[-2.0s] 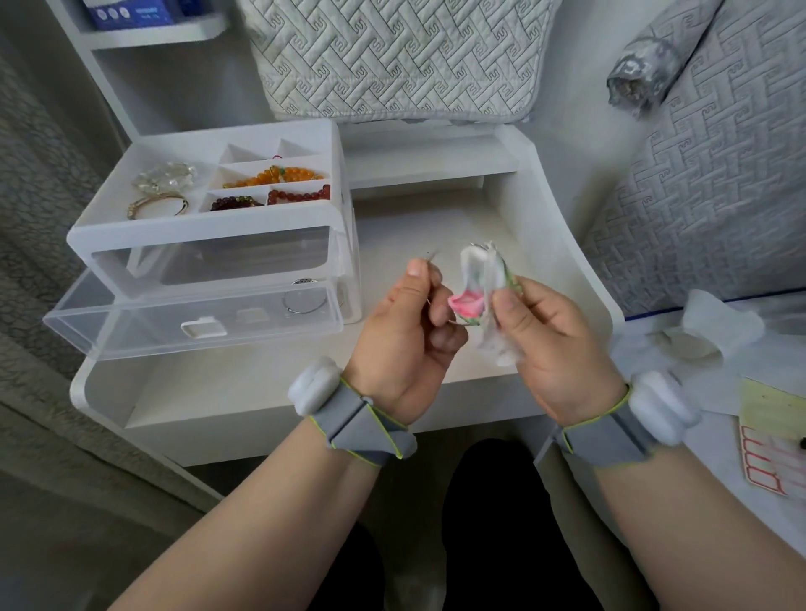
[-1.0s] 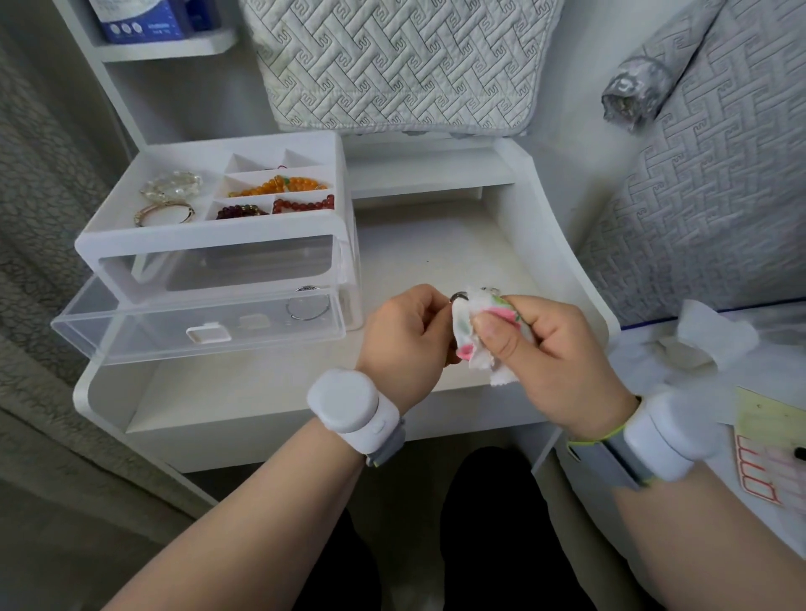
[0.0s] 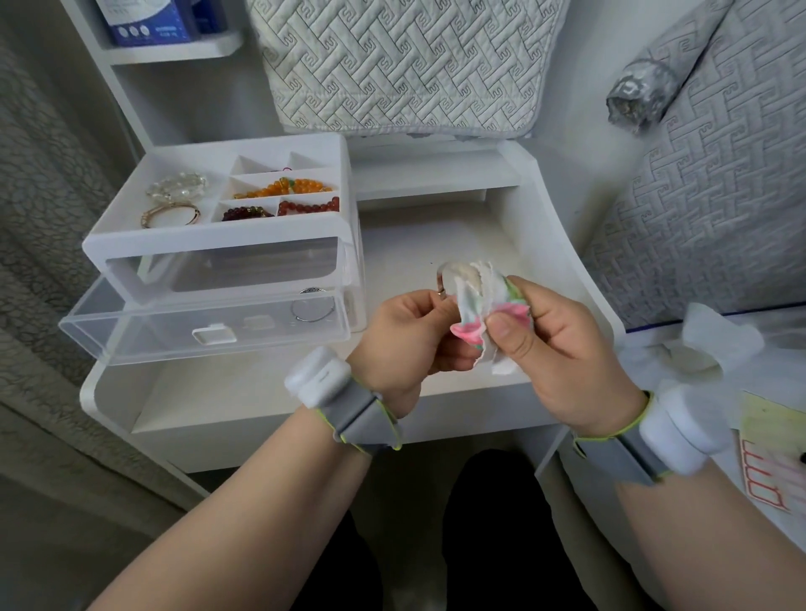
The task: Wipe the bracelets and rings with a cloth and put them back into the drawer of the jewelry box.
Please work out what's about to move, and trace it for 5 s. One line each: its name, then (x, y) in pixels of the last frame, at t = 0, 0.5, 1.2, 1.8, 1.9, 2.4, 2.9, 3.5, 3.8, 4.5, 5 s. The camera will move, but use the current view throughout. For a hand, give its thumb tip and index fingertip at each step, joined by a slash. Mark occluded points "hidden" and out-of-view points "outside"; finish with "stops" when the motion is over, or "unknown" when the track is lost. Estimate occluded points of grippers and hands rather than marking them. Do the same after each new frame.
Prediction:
white floral cloth: (485, 310) (473, 269) (360, 275) (341, 290) (340, 290) (359, 286) (512, 275) (503, 334) (501, 333) (485, 347) (481, 351)
large silver bangle: (469, 292) (437, 256) (240, 235) (247, 300) (250, 305) (254, 313) stops
small silver ring: hidden (420, 329) hidden hidden hidden hidden hidden hidden (462, 326) (469, 336) (464, 338)
left hand: (469, 300)/(469, 322) (397, 252)/(410, 263) (214, 201)/(221, 207) (225, 266)/(229, 276) (231, 275)/(230, 283) (270, 237)/(276, 238) (454, 295)/(457, 276) (429, 324)/(426, 326) (462, 325)/(459, 334) (467, 337)/(469, 341) (466, 339)/(468, 338)
right hand: (495, 301)/(469, 309) (483, 262)/(495, 301) (356, 264)/(350, 245) (326, 279)/(324, 275) (327, 280)/(326, 276) (347, 277)/(345, 265) (517, 268)/(506, 258) (509, 324)/(496, 316) (505, 318)/(487, 321) (479, 322)/(481, 347) (480, 323)/(468, 349)

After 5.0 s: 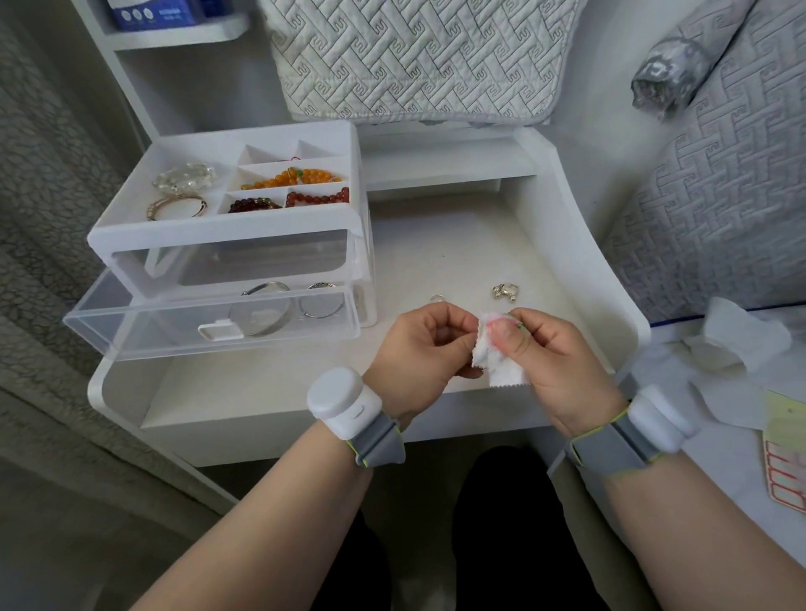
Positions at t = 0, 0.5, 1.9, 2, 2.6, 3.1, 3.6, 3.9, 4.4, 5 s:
white floral cloth: (497, 350) (492, 351) (484, 341) (484, 337) (484, 344) (485, 343) (483, 339) (485, 341) (468, 329) (481, 338)
small silver ring: (479, 336) (474, 331) (466, 333) (462, 337) (463, 336) (463, 338) (461, 340) (467, 332) (452, 323) (463, 340)
left hand: (481, 336)/(482, 337) (470, 333)/(469, 335) (462, 337)/(461, 341) (463, 336)/(458, 338) (461, 339)/(460, 338) (462, 339)/(460, 336) (462, 337)/(461, 338) (463, 336)/(457, 343) (450, 325)/(444, 333) (462, 340)/(457, 343)
right hand: (497, 322)/(482, 348) (479, 337)/(472, 343) (469, 322)/(472, 342) (466, 332)/(461, 336) (465, 332)/(461, 341) (466, 333)/(463, 341) (465, 332)/(462, 336) (476, 312)/(480, 346) (470, 322)/(465, 335) (476, 313)/(485, 342)

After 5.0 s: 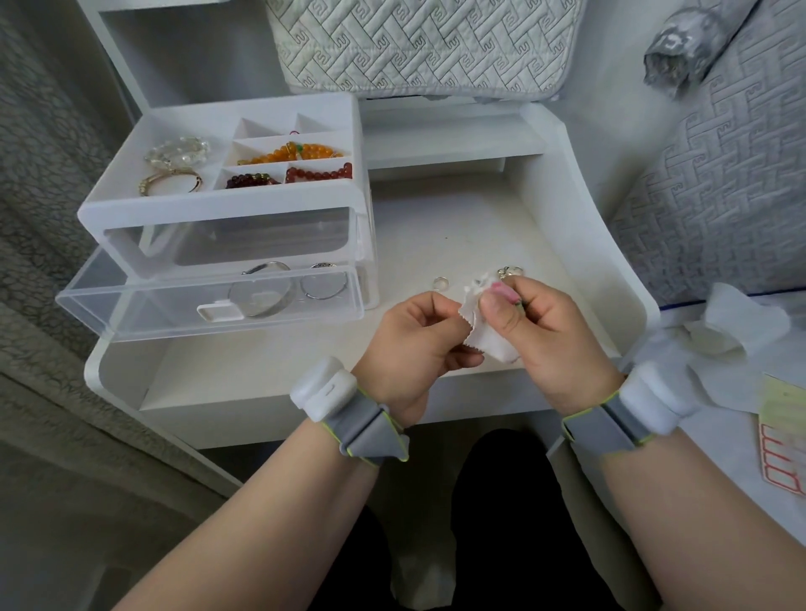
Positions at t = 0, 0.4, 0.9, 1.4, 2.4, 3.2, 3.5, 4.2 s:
white floral cloth: (489, 320) (496, 313) (490, 302) (494, 306) (462, 259) (302, 269) (314, 267) (488, 246)
small silver ring: (470, 322) (480, 295) (490, 310) (491, 309) (416, 250) (197, 273) (202, 286) hidden
left hand: (468, 323)/(464, 325) (473, 302)/(476, 306) (491, 316)/(486, 323) (493, 313)/(487, 322) (405, 241)/(411, 244) (185, 254)/(176, 265) (206, 267)/(188, 268) (412, 226)/(409, 197)
right hand: (485, 294)/(492, 325) (490, 293)/(493, 319) (487, 305)/(520, 327) (484, 309)/(521, 330) (461, 235)/(495, 288) (288, 265)/(314, 282) (300, 265)/(319, 278) (487, 244)/(475, 242)

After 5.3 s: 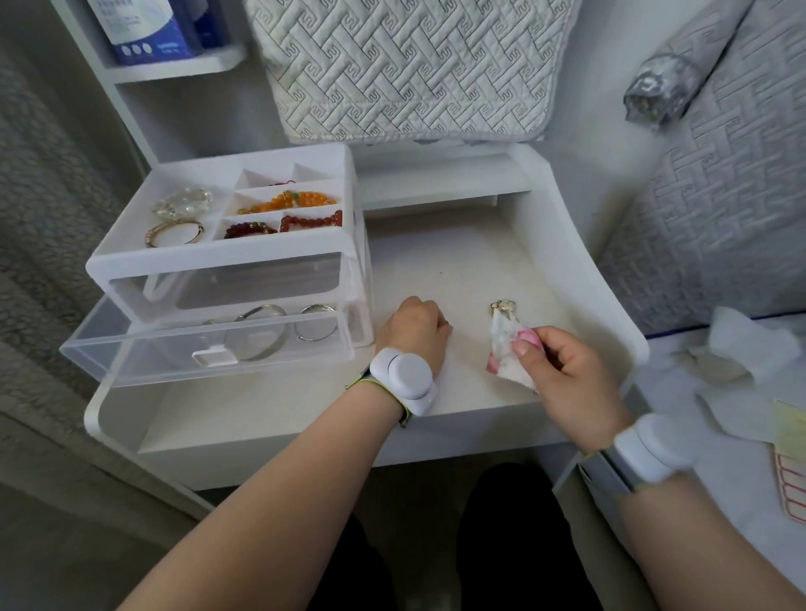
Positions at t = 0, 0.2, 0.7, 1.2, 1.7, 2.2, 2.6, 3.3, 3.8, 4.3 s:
white floral cloth: (511, 348) (514, 343) (486, 346) (477, 356) (479, 356) (480, 359) (482, 355) stops
small silver ring: (433, 334) (436, 335) (465, 344) (457, 360) (461, 343) (465, 358) (467, 355) (472, 343) (469, 353) (468, 350)
left hand: (443, 319)/(435, 324) (462, 325)/(459, 336) (459, 338)/(470, 352) (459, 353)/(468, 352) (458, 343)/(455, 344) (462, 359)/(462, 357) (464, 357)/(461, 354) stops
right hand: (514, 339)/(509, 354) (525, 329)/(510, 345) (487, 335)/(482, 348) (474, 340)/(472, 359) (472, 357)/(470, 361) (475, 337)/(456, 360) (470, 333)/(452, 356) (470, 339)/(467, 363) (475, 350)/(478, 359) (474, 345)/(457, 359)

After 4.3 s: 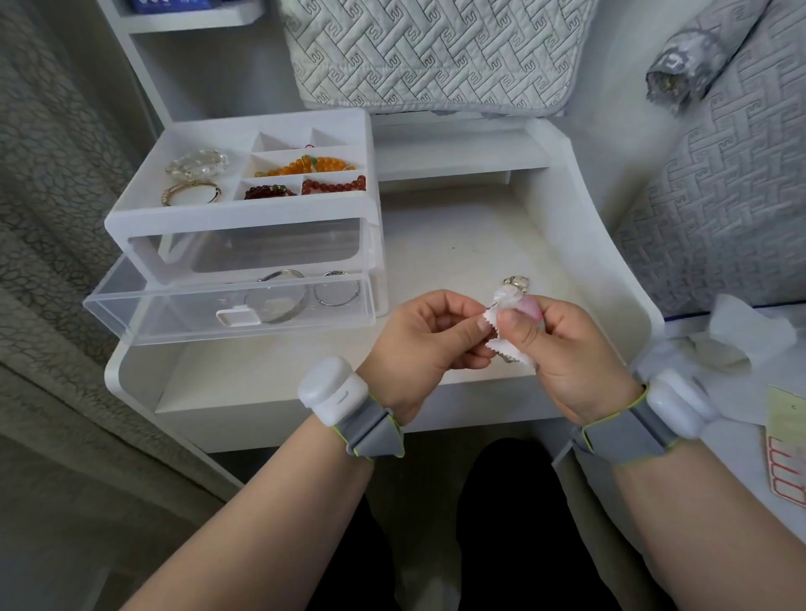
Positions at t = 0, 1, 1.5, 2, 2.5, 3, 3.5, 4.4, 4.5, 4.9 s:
white floral cloth: (513, 322) (511, 314) (513, 311) (503, 316) (506, 323) (502, 312) (494, 302) (411, 269) (400, 265) (343, 277)
small silver ring: (492, 317) (485, 317) (489, 308) (480, 305) (492, 318) (481, 302) (469, 304) (384, 267) (365, 258) (207, 246)
left hand: (488, 322)/(488, 325) (481, 321)/(487, 327) (485, 313)/(490, 321) (473, 303)/(471, 311) (485, 319)/(484, 326) (475, 306)/(480, 314) (470, 303)/(465, 310) (384, 276)/(378, 281) (361, 262)/(351, 266) (200, 235)/(197, 241)
right hand: (502, 311)/(479, 327) (483, 324)/(502, 346) (506, 314)/(497, 337) (514, 300)/(471, 302) (509, 289)/(483, 324) (497, 306)/(468, 309) (471, 301)/(500, 324) (402, 244)/(399, 288) (392, 238)/(398, 286) (319, 264)/(334, 295)

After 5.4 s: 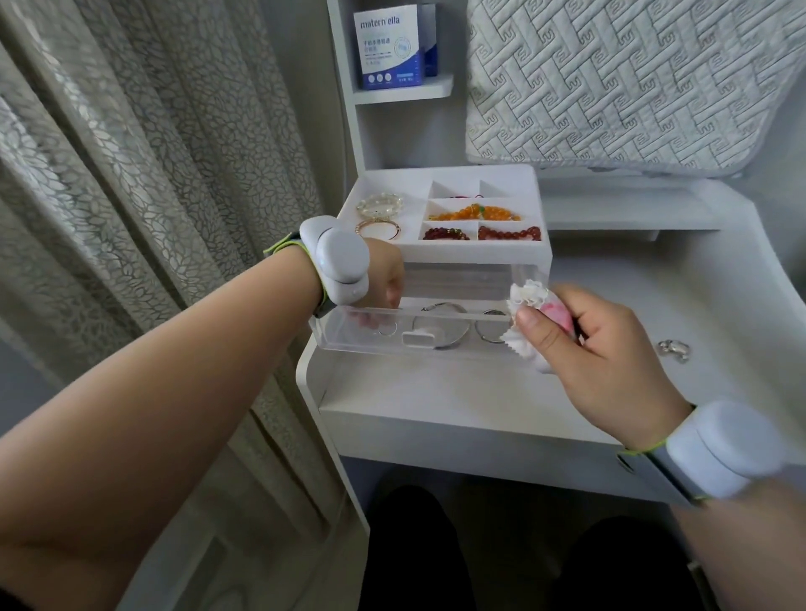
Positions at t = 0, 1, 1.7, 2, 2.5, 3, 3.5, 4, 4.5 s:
white floral cloth: (535, 321) (772, 376) (749, 403) (746, 402) (752, 380) (746, 369) stops
bunched silver chain bracelet: (674, 350) (674, 350) (692, 354) (683, 351) (731, 344) (740, 353) (734, 373) (737, 377) (743, 371)
left hand: (391, 328)/(381, 319) (673, 348)/(670, 344) (693, 348)/(670, 357) (692, 349)/(674, 344) (728, 332)/(730, 336) (736, 347)/(747, 351) (739, 355)/(753, 360) (732, 356)/(741, 355) (754, 364)/(755, 366)
right hand: (526, 308)/(534, 337) (789, 354)/(771, 361) (761, 389)/(746, 389) (758, 388)/(747, 391) (778, 373)/(764, 376) (760, 347)/(731, 370) (774, 339)/(738, 359) (761, 338)/(737, 338) (750, 334)/(736, 352)

